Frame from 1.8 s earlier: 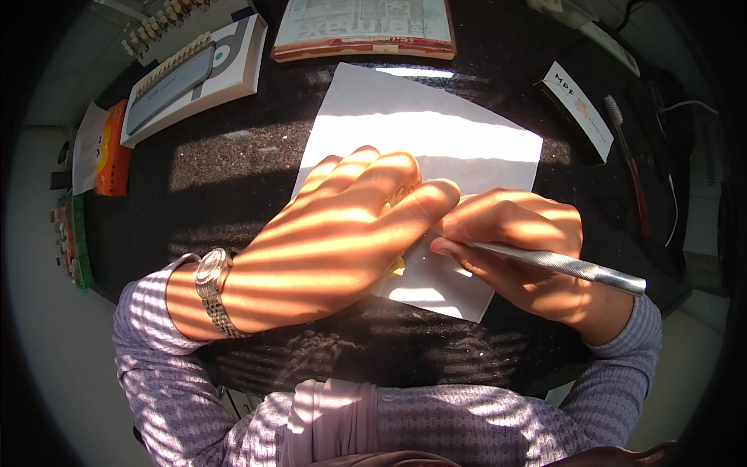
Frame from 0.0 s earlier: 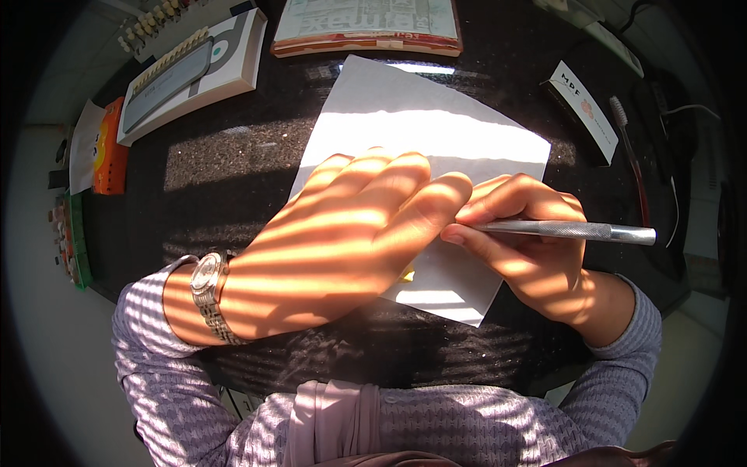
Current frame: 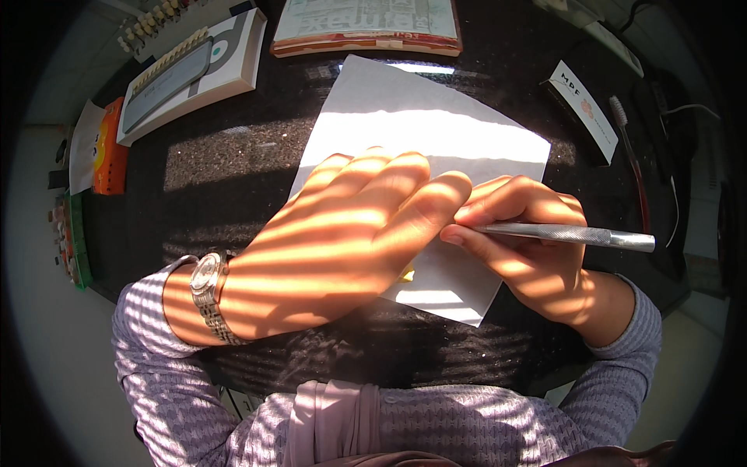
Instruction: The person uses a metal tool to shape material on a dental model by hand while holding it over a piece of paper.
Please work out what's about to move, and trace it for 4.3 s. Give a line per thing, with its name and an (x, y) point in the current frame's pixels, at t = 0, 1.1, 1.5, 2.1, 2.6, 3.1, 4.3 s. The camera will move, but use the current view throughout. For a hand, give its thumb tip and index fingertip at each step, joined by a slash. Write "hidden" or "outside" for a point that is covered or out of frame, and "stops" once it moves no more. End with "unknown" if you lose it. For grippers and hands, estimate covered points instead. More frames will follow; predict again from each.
silver metal craft knife: (544, 232) (546, 240) (543, 236) (538, 224) (533, 202) (532, 200) (535, 176)
yellow dental model: (407, 272) (408, 208) (405, 207) (397, 260) (395, 239) (396, 239) (390, 234)
right hand: (452, 234)/(460, 223) (461, 242)/(460, 224) (456, 245)/(452, 227) (447, 238)/(455, 225) (449, 239)/(457, 220) (446, 239)/(457, 219) (475, 200)/(485, 180)

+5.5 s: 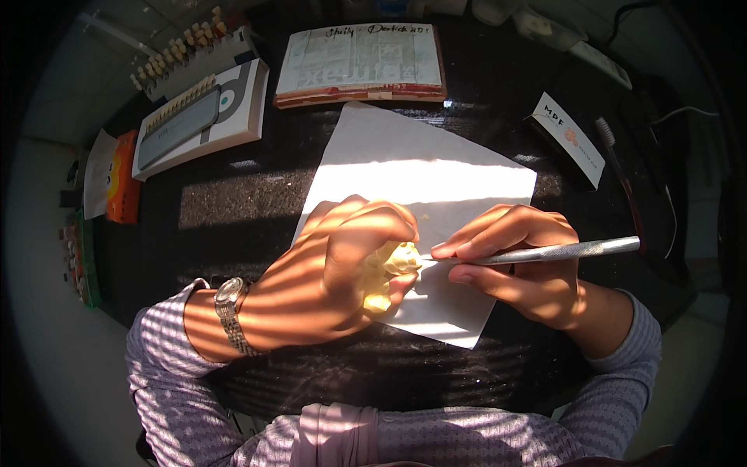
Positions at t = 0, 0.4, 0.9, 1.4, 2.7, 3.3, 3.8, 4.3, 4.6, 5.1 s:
silver metal craft knife: (531, 255) (523, 274) (520, 268) (519, 270) (517, 243) (521, 246) (524, 262) (523, 280) (524, 290) (528, 283)
yellow dental model: (386, 269) (396, 273) (397, 284) (397, 299) (398, 280) (400, 295) (399, 299) (397, 302) (398, 307) (397, 312)
left hand: (406, 279)/(406, 234) (399, 280)/(418, 231) (401, 284)/(421, 227) (400, 281)/(425, 221) (404, 283)/(421, 223) (402, 287)/(437, 225) (396, 289)/(434, 230) (396, 290)/(436, 228) (393, 291)/(440, 226) (398, 296)/(443, 228)
right hand: (453, 281)/(459, 260) (435, 289)/(442, 270) (438, 287)/(437, 275) (440, 282)/(442, 274) (430, 273)/(430, 260) (432, 277)/(433, 265) (435, 286)/(441, 272) (439, 293)/(442, 278) (439, 295)/(442, 280) (439, 286)/(446, 270)

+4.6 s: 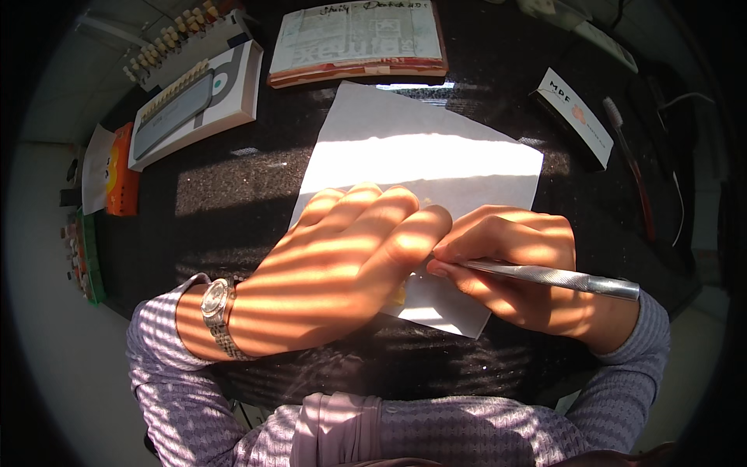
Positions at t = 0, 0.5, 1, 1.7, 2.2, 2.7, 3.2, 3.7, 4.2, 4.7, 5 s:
silver metal craft knife: (532, 273) (536, 266) (534, 274) (534, 274) (536, 266) (535, 273) (534, 269) (529, 210) (530, 227) (529, 287) (526, 290)
yellow dental model: (400, 291) (399, 296) (402, 243) (403, 245) (405, 244) (404, 244) (402, 245) (388, 290) (382, 297) stops
left hand: (395, 274)/(444, 205) (400, 279)/(447, 206) (396, 281)/(437, 230) (399, 279)/(434, 235) (399, 276)/(435, 235) (399, 280)/(435, 231) (398, 285)/(433, 231) (397, 275)/(422, 231) (403, 275)/(420, 236) (400, 279)/(431, 230) (395, 285)/(438, 230)
right hand: (443, 278)/(446, 262) (443, 269)/(450, 251) (443, 272)/(438, 252) (446, 275)/(441, 254) (445, 275)/(444, 257) (446, 275)/(447, 257) (446, 277)/(442, 258) (456, 246)/(458, 231) (451, 267)/(454, 242) (452, 295)/(441, 265) (444, 286)/(437, 266)

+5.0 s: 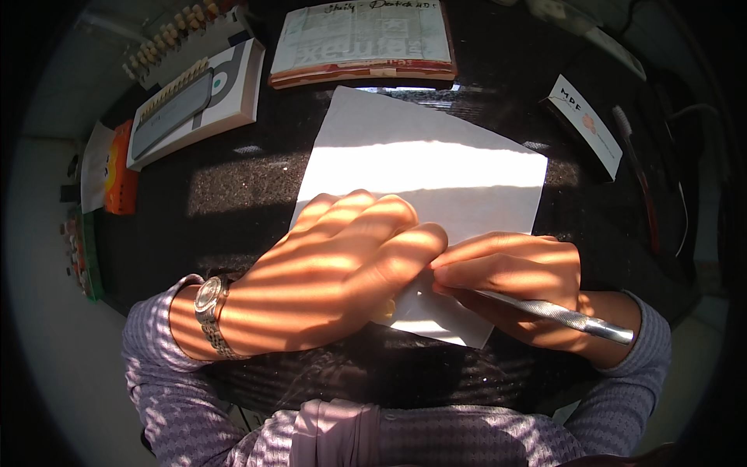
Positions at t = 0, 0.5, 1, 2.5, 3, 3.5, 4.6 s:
silver metal craft knife: (531, 306) (534, 300) (570, 189) (558, 230) (539, 283) (540, 283) (537, 277)
yellow dental model: (385, 311) (383, 312) (363, 244) (386, 238) (392, 248) (397, 247) (398, 247)
left hand: (397, 297)/(443, 243) (394, 301)/(443, 242) (383, 269)/(361, 212) (413, 271)/(402, 187) (414, 287)/(420, 216) (416, 282)/(437, 191) (413, 280)/(432, 201)
right hand: (448, 300)/(442, 279) (447, 302)/(445, 286) (511, 185)/(513, 177) (482, 254)/(479, 231) (453, 275)/(452, 251) (456, 267)/(462, 259) (463, 267)/(457, 253)

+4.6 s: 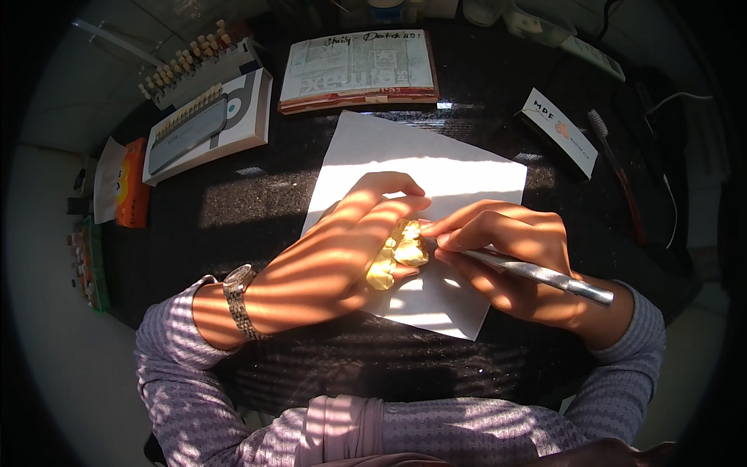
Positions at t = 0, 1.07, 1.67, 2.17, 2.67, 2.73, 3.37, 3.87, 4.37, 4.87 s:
silver metal craft knife: (517, 267) (519, 264) (515, 267) (518, 262) (519, 265) (520, 265) (539, 191) (543, 205) (517, 226) (494, 240)
left hand: (409, 279)/(422, 209) (408, 284)/(418, 229) (402, 281)/(417, 226) (404, 278)/(415, 223) (408, 285)/(421, 233) (407, 284)/(420, 233) (396, 274)/(409, 205) (400, 289)/(411, 223) (406, 299)/(422, 243) (404, 286)/(411, 214)
right hand: (451, 263)/(444, 250) (445, 259)/(451, 252) (448, 260)/(444, 249) (442, 260)/(444, 247) (446, 259)/(449, 252) (445, 259)/(450, 252) (500, 181)/(486, 186) (523, 197)/(493, 182) (470, 270)/(512, 153) (497, 284)/(454, 251)

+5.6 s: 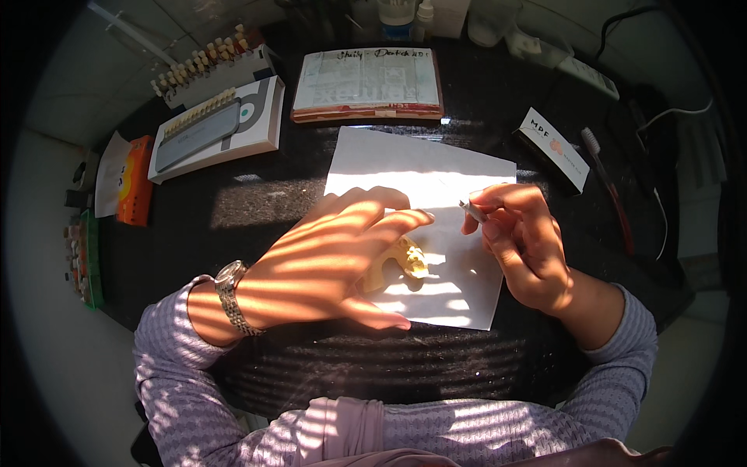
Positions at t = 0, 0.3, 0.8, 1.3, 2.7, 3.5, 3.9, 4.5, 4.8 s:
silver metal craft knife: (483, 218) (483, 220) (488, 213) (488, 248) (482, 243) (480, 241) (483, 250) (481, 238) (486, 236)
yellow dental model: (396, 259) (389, 268) (375, 223) (385, 231) stops
white sheet of paper: (418, 226) (414, 226) (431, 211) stops
left hand: (398, 325)/(420, 226) (368, 313)/(415, 254) (364, 311)/(388, 181) (373, 301)/(404, 184) (380, 287)/(403, 197) (383, 283)/(400, 197) stops
right hand: (483, 231)/(473, 206) (487, 228)/(468, 201) (490, 226)/(476, 202) (455, 276)/(441, 254) (452, 261)/(429, 234) (454, 264)/(432, 231) (457, 271)/(432, 238) (455, 267)/(433, 234) (465, 247)/(438, 224)

